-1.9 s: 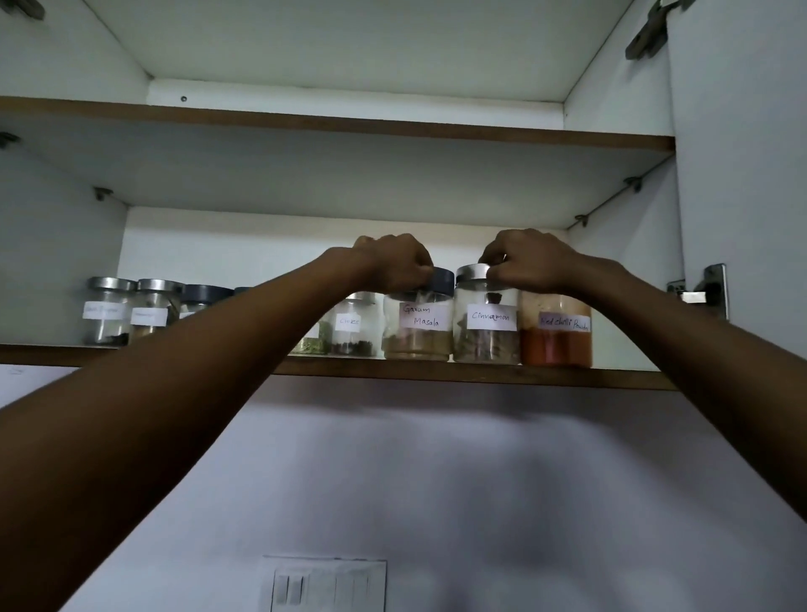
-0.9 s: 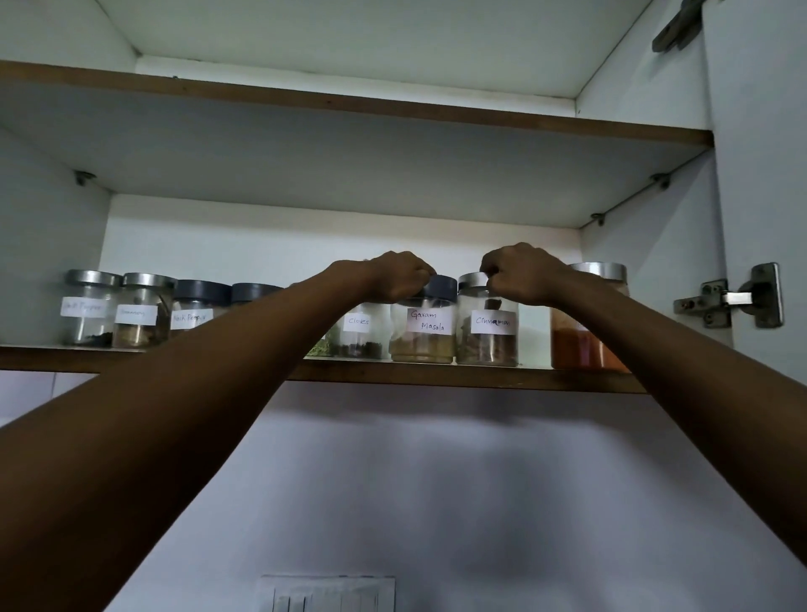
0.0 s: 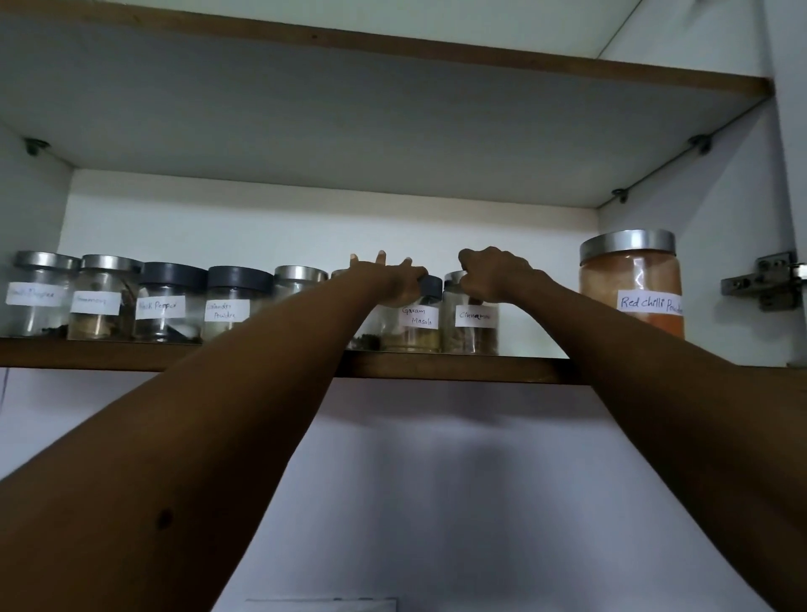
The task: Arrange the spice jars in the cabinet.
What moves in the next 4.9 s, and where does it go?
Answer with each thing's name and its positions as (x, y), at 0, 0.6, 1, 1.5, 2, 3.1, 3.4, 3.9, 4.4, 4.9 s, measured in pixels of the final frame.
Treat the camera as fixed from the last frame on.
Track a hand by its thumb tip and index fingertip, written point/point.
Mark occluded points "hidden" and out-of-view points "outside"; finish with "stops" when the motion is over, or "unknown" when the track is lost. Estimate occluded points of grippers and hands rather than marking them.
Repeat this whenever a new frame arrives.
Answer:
red chilli powder jar: (632, 297) (632, 297) (632, 297) (632, 297) (632, 297) (632, 297) (632, 297) (608, 302) (544, 315) (523, 321)
left hand: (421, 284)/(420, 272) (402, 316)/(414, 260) (399, 280)/(409, 247) (398, 300)/(412, 275) (417, 260)/(429, 227) (491, 326)/(459, 347) (492, 325)/(466, 345) (486, 325)/(463, 359) (482, 325)/(459, 360) (482, 327)/(463, 353)
right hand: (460, 276)/(469, 268) (479, 306)/(468, 289) (467, 298)/(472, 248) (476, 338)/(467, 291) (460, 321)/(472, 271) (519, 227)/(518, 207) (613, 242)/(635, 192) (633, 312)/(619, 260) (561, 319)/(552, 278) (540, 321)/(525, 277)

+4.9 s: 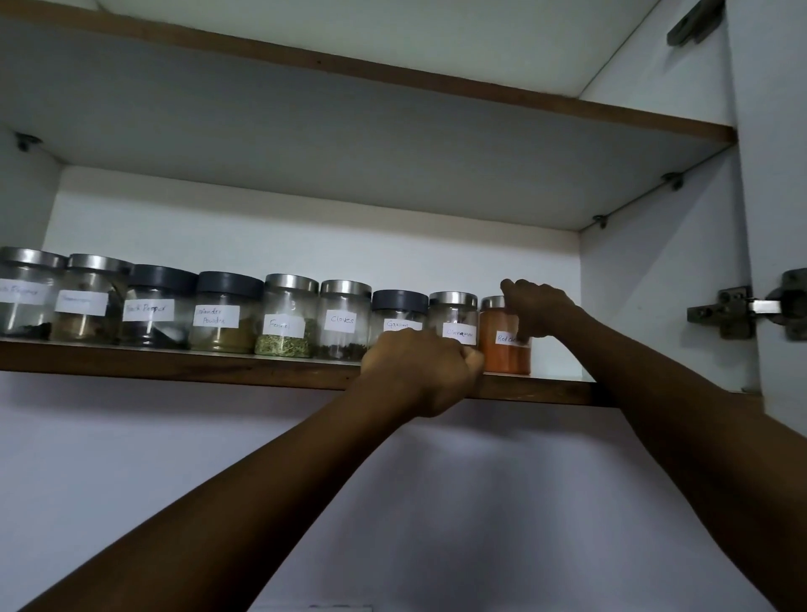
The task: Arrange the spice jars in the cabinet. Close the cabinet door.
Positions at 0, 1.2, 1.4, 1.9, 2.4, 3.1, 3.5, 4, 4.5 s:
wooden cabinet door with white mark: (774, 202) (774, 202) (774, 202) (774, 202) (774, 202) outside outside outside outside
left hand: (467, 345)/(448, 369) (470, 338)/(443, 367) (470, 341)/(445, 364) (675, 363)/(666, 314) unknown
right hand: (521, 338)/(509, 295) (519, 306)/(527, 300) (549, 316)/(542, 299) (806, 334)/(733, 299) unknown

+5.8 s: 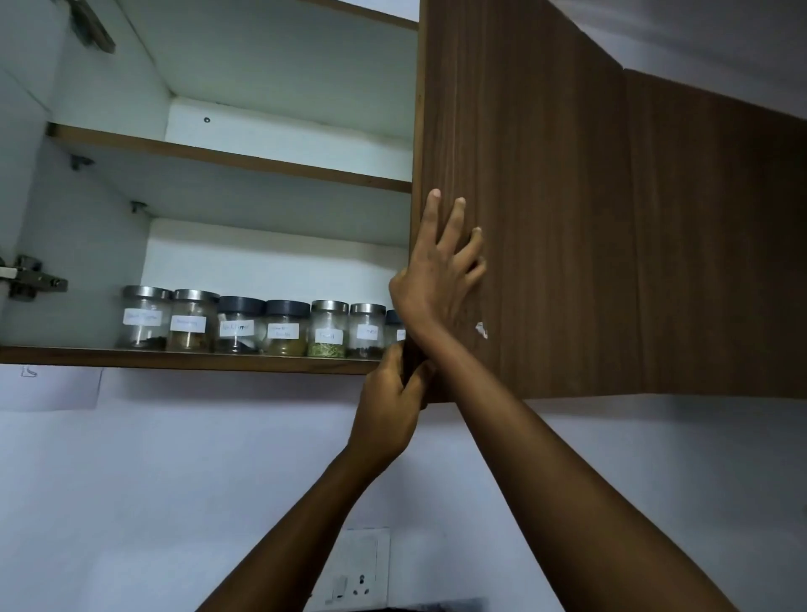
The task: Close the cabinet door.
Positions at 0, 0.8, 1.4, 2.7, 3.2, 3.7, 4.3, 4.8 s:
wooden cabinet door with white mark: (527, 208) (517, 236) (502, 244) hidden hidden hidden hidden hidden
plain wooden cabinet door: (23, 139) (23, 139) (23, 139) (23, 139) (23, 139) outside outside (52, 51)
left hand: (430, 358)/(425, 342) (379, 366)/(385, 397) (376, 375)/(378, 415) unknown
right hand: (414, 270)/(439, 191) (371, 305)/(389, 264) (369, 309)/(386, 276) unknown

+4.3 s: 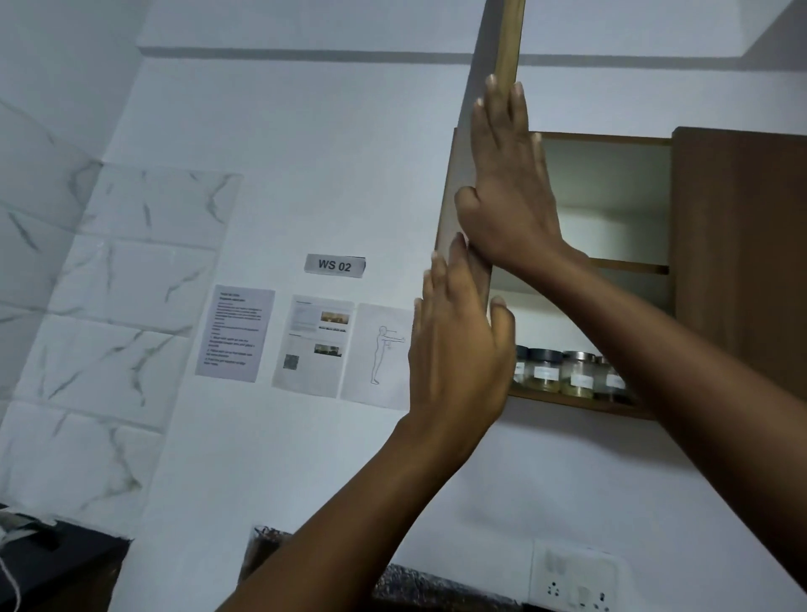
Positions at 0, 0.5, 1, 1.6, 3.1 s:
plain wooden cabinet door: (477, 196) (518, 227) (550, 243) (534, 256) (504, 265)
left hand: (497, 297)/(470, 223) (618, 339)/(591, 252) (717, 378)/(682, 304) (717, 402)/(688, 344) (658, 437)/(640, 398)
right hand: (481, 184)/(486, 88) (594, 212)/(615, 124) (670, 260)/(708, 195) (684, 299)/(717, 254) (653, 377)/(661, 350)

